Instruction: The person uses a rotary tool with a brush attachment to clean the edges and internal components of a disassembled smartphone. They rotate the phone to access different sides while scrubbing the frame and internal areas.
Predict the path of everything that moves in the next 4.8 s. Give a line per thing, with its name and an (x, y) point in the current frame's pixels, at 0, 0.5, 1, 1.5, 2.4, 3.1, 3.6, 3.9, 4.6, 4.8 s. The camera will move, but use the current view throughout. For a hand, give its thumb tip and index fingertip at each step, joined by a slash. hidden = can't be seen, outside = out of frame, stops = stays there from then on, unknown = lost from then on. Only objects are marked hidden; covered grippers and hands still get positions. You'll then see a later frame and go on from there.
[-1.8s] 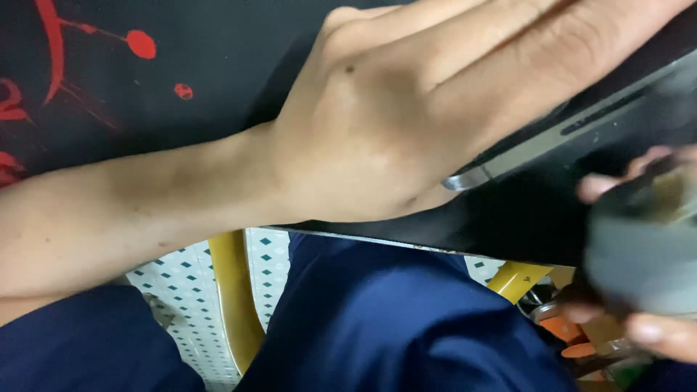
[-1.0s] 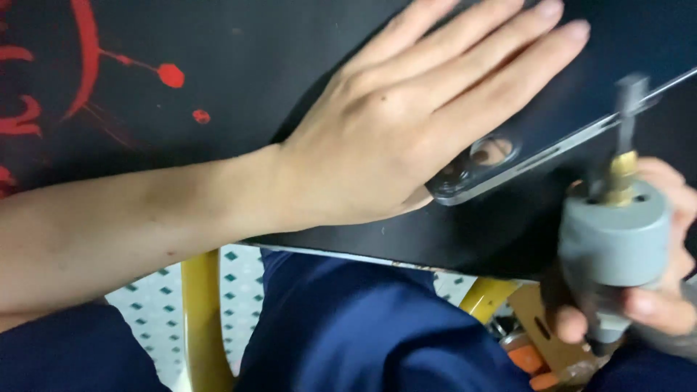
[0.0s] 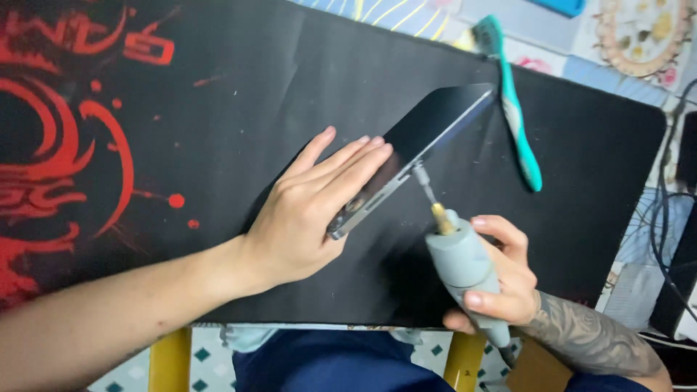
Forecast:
gray rotary tool with brush tip: (465, 267) (449, 269) (431, 284) (452, 269) (443, 279) (437, 281) (447, 272) (446, 273) (430, 286) (440, 280)
left hand: (353, 196)/(383, 154) (346, 199)/(375, 151) (343, 201)/(377, 148) (360, 197)/(384, 149) (355, 201)/(380, 149) (355, 203)/(391, 150) (341, 209)/(380, 150) (353, 201)/(383, 148) (340, 208)/(379, 152) (351, 203)/(384, 152)
right hand: (452, 321)/(468, 295) (435, 328)/(448, 300) (429, 334)/(438, 306) (445, 332)/(455, 295) (436, 333)/(445, 309) (435, 337)/(441, 314) (436, 323)/(449, 300) (434, 326)/(445, 300) (422, 330)/(432, 312) (429, 333)/(437, 308)

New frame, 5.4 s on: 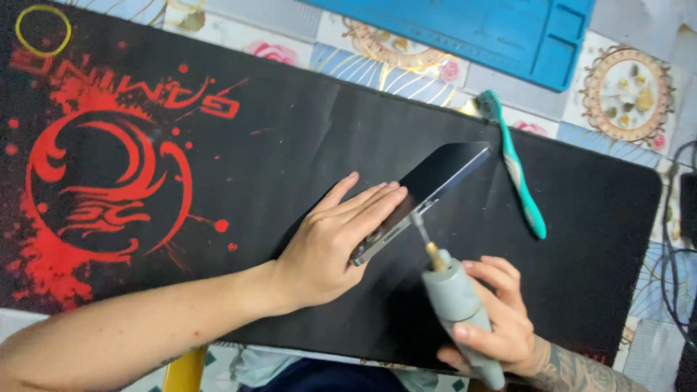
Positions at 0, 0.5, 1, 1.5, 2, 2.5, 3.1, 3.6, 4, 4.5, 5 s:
dark blue smartphone housing: (418, 193) (417, 189) (416, 189) (416, 190) (416, 189) (413, 189) (422, 188) (439, 193) (440, 198) (443, 208) (434, 197)
gray rotary tool with brush tip: (457, 303) (436, 319) (449, 305) (434, 319) (452, 301) (463, 283) (514, 298) (469, 297) (506, 280) (502, 301) (499, 285)
left hand: (366, 238)/(401, 193) (368, 233)/(397, 193) (368, 236)/(396, 194) (367, 235)/(397, 193) (365, 236)/(396, 194) (375, 235)/(395, 192) (390, 223)/(405, 194) (403, 215)/(425, 193) (407, 223)/(433, 194) (408, 233)/(438, 205) (393, 228)/(421, 198)
right hand: (443, 364)/(451, 334) (432, 371)/(436, 346) (437, 360)/(446, 331) (429, 370)/(436, 341) (437, 364)/(446, 331) (457, 349)/(462, 301) (519, 378)/(539, 330) (478, 351)/(477, 328) (516, 352)/(513, 308) (500, 358)/(505, 325) (489, 341)/(501, 304)

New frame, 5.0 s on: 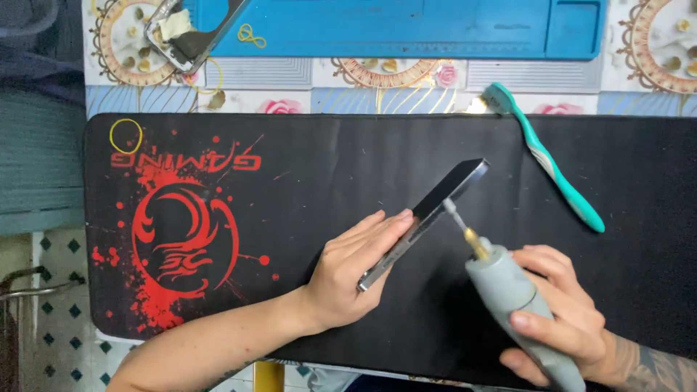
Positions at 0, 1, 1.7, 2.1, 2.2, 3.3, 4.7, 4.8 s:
dark blue smartphone housing: (423, 218) (418, 219) (534, 276) (523, 296) (505, 253) (460, 213) (438, 211) (437, 210)
gray rotary tool with brush tip: (512, 299) (502, 314) (593, 273) (614, 303) (650, 307) (529, 304) (494, 321) (506, 311)
left hand: (389, 252)/(405, 222) (382, 258)/(400, 228) (508, 367)/(514, 277) (530, 290)/(508, 234) (503, 260)/(468, 235) (429, 254)/(446, 225) (417, 245)/(426, 218) (416, 243)/(425, 216)
right hand: (509, 361)/(511, 322) (499, 366)/(505, 336) (558, 331)/(599, 278) (581, 337)/(614, 306) (601, 343)/(657, 303) (510, 348)/(524, 313) (481, 358)/(484, 339) (488, 353)/(495, 330)

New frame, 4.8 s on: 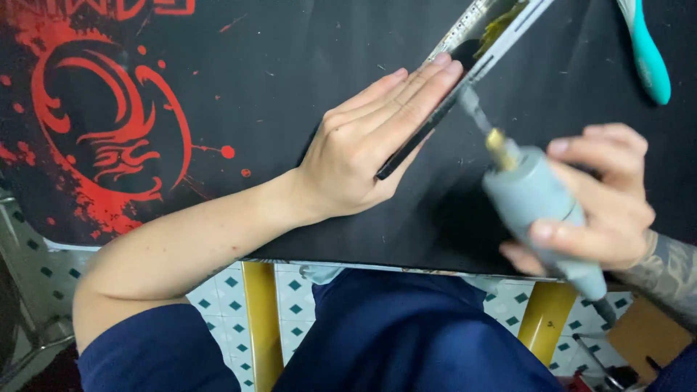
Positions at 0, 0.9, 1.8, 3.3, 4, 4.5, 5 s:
dark blue smartphone housing: (466, 68) (472, 58) (472, 53) (574, 81) (501, 27) (501, 51) (490, 61)
gray rotary tool with brush tip: (536, 209) (515, 225) (539, 223) outside (616, 188) (590, 191) (584, 201)
left hand: (426, 123)/(448, 78) (422, 126)/(448, 77) (408, 131)/(447, 71) (581, 25)/outside (433, 94)/(470, 47) (435, 105)/(475, 70) (422, 103)/(476, 74)
right hand: (502, 255)/(520, 232) (498, 262)/(514, 242) (510, 258)/(533, 237) (653, 291)/outside (571, 239)/(637, 192) (551, 246)/(593, 196) (543, 254)/(578, 212)

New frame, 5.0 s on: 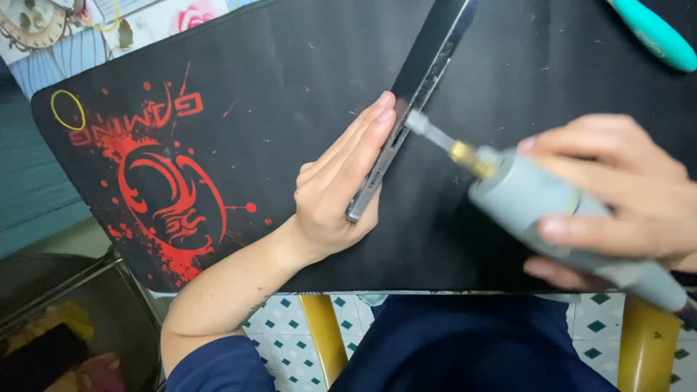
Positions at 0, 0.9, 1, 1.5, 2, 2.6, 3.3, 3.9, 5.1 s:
dark blue smartphone housing: (408, 100) (407, 97) (405, 102) (404, 104) (402, 106) (416, 95) (409, 125) (407, 127) (390, 107)
gray rotary tool with brush tip: (555, 212) (569, 192) (552, 203) (572, 188) (549, 205) (624, 198) (570, 227) (583, 209) (579, 213)
left hand: (365, 147)/(388, 121) (370, 136)/(385, 117) (369, 136)/(385, 117) (374, 136)/(386, 117) (373, 134)/(386, 116) (369, 149)/(391, 121) (374, 178)/(386, 142) (361, 174)/(381, 145) (357, 168)/(365, 126)
right hand: (531, 271)/(536, 229) (533, 261)/(552, 212) (533, 265)/(543, 217) (539, 259)/(556, 211) (532, 266)/(536, 209) (613, 282)/(614, 134) (571, 290)/(589, 175) (566, 252)/(582, 244) (567, 259)/(567, 252)

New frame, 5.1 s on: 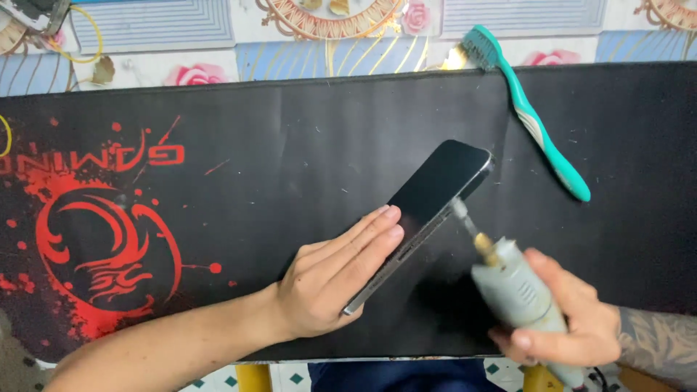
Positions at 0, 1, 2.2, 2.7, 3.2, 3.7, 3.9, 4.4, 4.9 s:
dark blue smartphone housing: (414, 218) (412, 210) (398, 220) (392, 222) (394, 228) (400, 227) (396, 221) stops
gray rotary tool with brush tip: (521, 299) (488, 325) (498, 318) (490, 328) (498, 309) (494, 307) (508, 297) (507, 298) (490, 311)
left hand: (375, 262)/(393, 232) (373, 266)/(388, 228) (343, 257)/(377, 236) (334, 264)/(371, 239) (340, 275)/(372, 245) (358, 271)/(379, 239) (347, 262)/(374, 237) stops
right hand: (509, 334)/(518, 335) (493, 365)/(490, 311) (500, 359)/(493, 286) (481, 356)/(486, 312) (510, 297)/(496, 274) (486, 348)/(500, 323) (508, 346)/(512, 313) (515, 349)/(509, 314) (495, 354)/(502, 298)

